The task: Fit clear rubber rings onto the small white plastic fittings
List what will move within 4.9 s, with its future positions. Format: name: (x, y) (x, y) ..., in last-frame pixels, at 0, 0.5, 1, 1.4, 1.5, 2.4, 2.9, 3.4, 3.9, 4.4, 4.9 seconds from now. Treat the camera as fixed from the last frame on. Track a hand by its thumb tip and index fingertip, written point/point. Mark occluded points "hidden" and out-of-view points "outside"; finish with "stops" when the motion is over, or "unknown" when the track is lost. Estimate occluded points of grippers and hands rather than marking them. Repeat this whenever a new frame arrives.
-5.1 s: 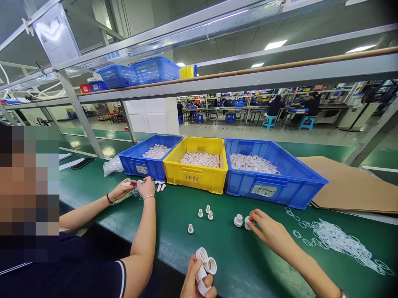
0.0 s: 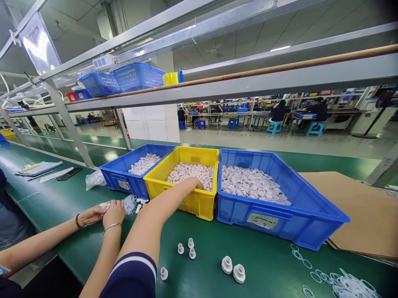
small white plastic fitting: hidden (201, 162) outside outside outside outside outside outside outside outside outside
clear rubber ring: hidden hidden hidden hidden hidden (313, 289) outside outside outside outside outside

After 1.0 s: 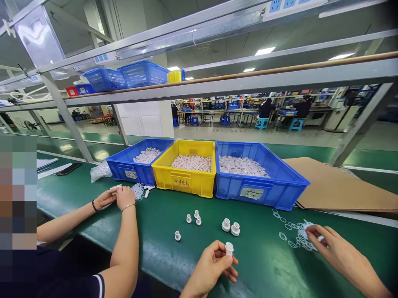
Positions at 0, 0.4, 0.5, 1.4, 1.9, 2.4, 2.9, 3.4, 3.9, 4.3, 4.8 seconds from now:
small white plastic fitting: (229, 249) (237, 271) (241, 273) (236, 268) (240, 271) (254, 272) (256, 276) (249, 272) (247, 267) stops
clear rubber ring: hidden hidden hidden (288, 232) (278, 233) (259, 263) (259, 267) (259, 263) (251, 258) stops
left hand: (235, 256)/(230, 257) (242, 280)/(234, 274) (245, 284)/(240, 271) (236, 267)/(239, 266) (243, 271)/(244, 269) (258, 271)/(262, 272) (258, 277)/(264, 276) (253, 272)/(256, 276) (248, 264)/(252, 263) stops
right hand: (308, 236)/(307, 236) (302, 233)/(302, 234) (302, 234)/(302, 236) (289, 232)/(291, 237) (279, 232)/(283, 244) (258, 258)/(265, 269) (258, 260)/(265, 272) (258, 256)/(265, 268) (256, 260)/(260, 271) (258, 255)/(262, 268) (256, 260)/(259, 272)

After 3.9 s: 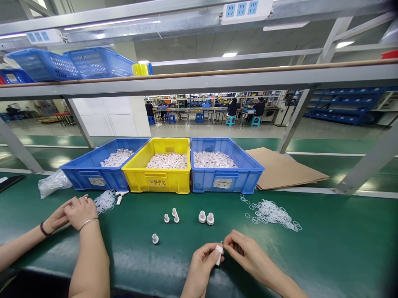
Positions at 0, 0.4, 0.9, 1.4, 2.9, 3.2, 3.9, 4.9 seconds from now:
small white plastic fitting: (219, 252) (219, 252) (218, 252) (211, 249) (216, 255) (216, 256) (153, 219) (151, 222)
clear rubber ring: (222, 243) (223, 241) (222, 243) (216, 239) (217, 254) (216, 253) hidden hidden
clear rubber ring: hidden hidden hidden (233, 231) (243, 223) stops
left hand: (219, 249)/(223, 247) (218, 248)/(222, 246) (219, 249)/(223, 246) (211, 245)/(215, 242) (218, 256)/(217, 252) (215, 254)/(214, 254) (150, 217)/(157, 219) unknown
right hand: (226, 243)/(229, 253) (227, 239)/(231, 249) (226, 244)/(229, 254) (236, 230)/(237, 239) (223, 256)/(225, 267) (223, 250)/(224, 259) (227, 254)/(229, 266) unknown

